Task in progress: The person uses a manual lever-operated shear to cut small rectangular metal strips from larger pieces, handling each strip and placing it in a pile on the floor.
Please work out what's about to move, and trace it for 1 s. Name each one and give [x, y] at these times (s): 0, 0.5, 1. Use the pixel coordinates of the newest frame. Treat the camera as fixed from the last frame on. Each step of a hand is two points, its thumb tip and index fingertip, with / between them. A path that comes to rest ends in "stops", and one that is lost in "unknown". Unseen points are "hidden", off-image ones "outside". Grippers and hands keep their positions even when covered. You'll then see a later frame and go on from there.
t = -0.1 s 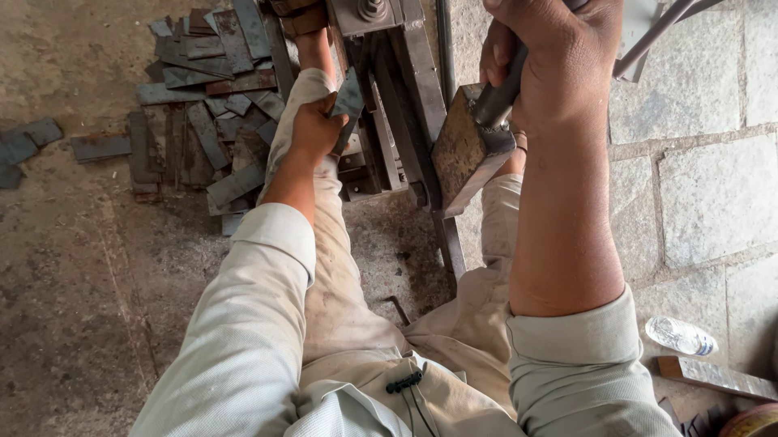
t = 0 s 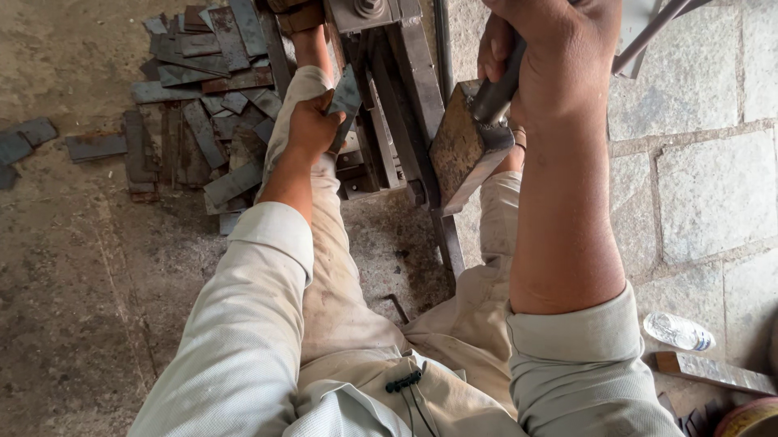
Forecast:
dark steel shear lever: [496, 97] [597, 320] [594, 201]
blue-gray metal strip: [345, 96] [357, 103] [153, 91]
left hand: [344, 112]/[335, 89] [350, 114]/[345, 97] [186, 124]/[174, 129]
right hand: outside/[499, 13] [582, 284]/[581, 293] [604, 166]/[614, 179]

